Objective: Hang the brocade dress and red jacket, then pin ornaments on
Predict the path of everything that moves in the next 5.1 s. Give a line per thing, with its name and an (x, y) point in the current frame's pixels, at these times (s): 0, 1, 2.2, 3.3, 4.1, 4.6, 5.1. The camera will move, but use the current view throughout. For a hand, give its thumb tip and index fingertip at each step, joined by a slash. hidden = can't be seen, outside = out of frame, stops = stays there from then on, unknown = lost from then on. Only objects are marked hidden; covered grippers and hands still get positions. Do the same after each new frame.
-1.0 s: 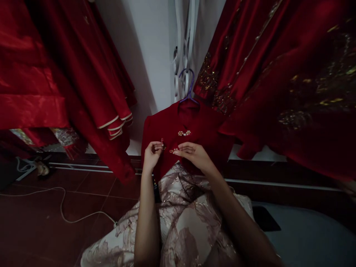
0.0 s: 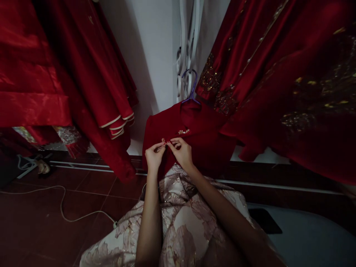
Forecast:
left hand: (166, 146)/(165, 143) (166, 168)/(165, 162) (174, 170)/(174, 168) (170, 168)/(171, 163) (173, 168)/(171, 165) (173, 166)/(172, 165) (172, 152)/(170, 152)
right hand: (170, 144)/(171, 141) (184, 160)/(181, 160) (179, 168)/(180, 162) (181, 165)/(180, 160) (180, 167)/(178, 161) (179, 167)/(178, 162) (185, 170)/(182, 165)

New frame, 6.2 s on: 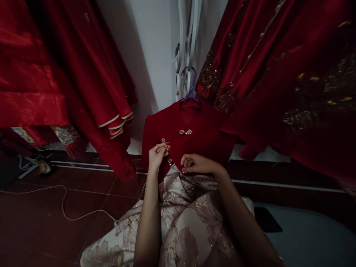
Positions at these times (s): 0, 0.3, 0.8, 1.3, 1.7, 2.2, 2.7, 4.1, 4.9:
red jacket with flower clasps: (188, 137) (188, 137) (190, 138) (190, 138) (190, 140) (191, 118) (190, 123) (152, 165) (152, 165)
pink floral brocade dress: (181, 219) (181, 219) (181, 219) (181, 219) (181, 219) (181, 219) (181, 219) (190, 209) (188, 209)
left hand: (167, 146)/(166, 145) (179, 139)/(180, 133) (188, 134)/(185, 130) (189, 134)/(188, 132) (188, 133)/(192, 131) (161, 126)/(157, 112) (146, 121)/(148, 117) (185, 139)/(186, 139) (193, 153)/(189, 151)
right hand: (186, 172)/(183, 167) (192, 174)/(189, 171) (193, 171)/(188, 166) (192, 166)/(189, 162) (192, 121)/(193, 115) (205, 122)/(218, 120) (218, 120)/(224, 125) (230, 136)/(227, 135) (257, 125)/(255, 124)

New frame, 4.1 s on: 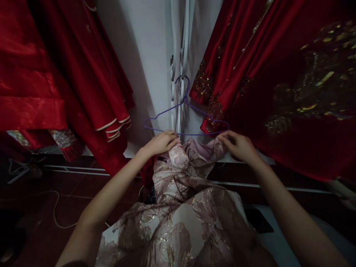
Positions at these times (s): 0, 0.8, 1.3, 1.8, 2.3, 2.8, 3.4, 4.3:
red jacket with flower clasps: (148, 169) (148, 169) (148, 169) (148, 169) (148, 169) (148, 169) (148, 169) (150, 144)
purple wire hanger: (186, 114) (186, 114) (195, 121) (189, 118) (189, 117) (188, 117) (186, 117) (185, 116)
left hand: (179, 142)/(180, 142) (186, 156)/(183, 154) (209, 158)/(206, 157) (144, 137)/(144, 142) (140, 140)/(141, 142) (139, 136)/(141, 139) (148, 132)/(150, 134) (171, 104)/(171, 105)
right hand: (220, 139)/(218, 139) (244, 130)/(243, 128) (227, 114)/(225, 112) (217, 118)/(218, 116) (218, 117)/(221, 117) (218, 117)/(223, 119) unknown

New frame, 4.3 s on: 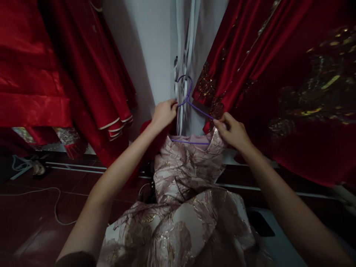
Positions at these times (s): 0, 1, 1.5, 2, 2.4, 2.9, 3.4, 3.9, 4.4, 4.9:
red jacket with flower clasps: (153, 145) (153, 142) (175, 129) (195, 131) (191, 130) (182, 130) (186, 140) stops
pink floral brocade dress: (182, 207) (176, 217) stops
purple wire hanger: (189, 117) (185, 122) (185, 121) (187, 121) (189, 117) (187, 104) stops
left hand: (174, 105)/(174, 106) (171, 108)/(169, 110) (170, 114)/(170, 114) (171, 119)/(171, 117) (174, 119)/(174, 118) (168, 122)/(164, 119) (183, 137)/(183, 136) (180, 148)/(179, 140) (179, 147)/(178, 144) (182, 149)/(182, 145)
right hand: (216, 124)/(221, 127) (171, 129)/(171, 132) (210, 123)/(208, 116) unknown

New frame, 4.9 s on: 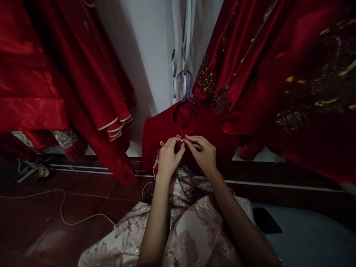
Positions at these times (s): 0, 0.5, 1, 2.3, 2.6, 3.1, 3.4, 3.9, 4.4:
left hand: (183, 146)/(184, 143) (184, 146)/(185, 144) (182, 151)/(183, 145) (161, 151)/(163, 147) (167, 151)/(168, 146) (165, 150)/(166, 144) (166, 148)/(165, 143) (165, 147)/(165, 144) (165, 148)/(165, 146)
right hand: (189, 143)/(185, 138) (188, 144)/(185, 137) (184, 154)/(188, 133) (176, 159)/(178, 152) (179, 156)/(179, 150) (177, 150)/(178, 142) (169, 143)/(169, 137) (169, 145)/(167, 139) (170, 144)/(171, 141)

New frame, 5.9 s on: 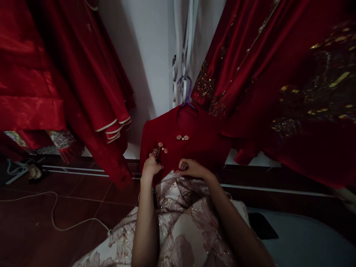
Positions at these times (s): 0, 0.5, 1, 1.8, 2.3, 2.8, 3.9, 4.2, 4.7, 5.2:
left hand: (163, 168)/(156, 157) (165, 171)/(161, 164) (174, 170)/(170, 170) (171, 170)/(169, 166) (172, 166)/(168, 165) unknown
right hand: (179, 175)/(181, 170) (183, 170)/(185, 165) (184, 167)/(186, 162) (171, 162)/(171, 160) (171, 161)/(169, 159) (171, 163)/(169, 159) (178, 173)/(177, 168) (176, 167)/(174, 162) (173, 168)/(173, 165) (174, 167)/(174, 166)

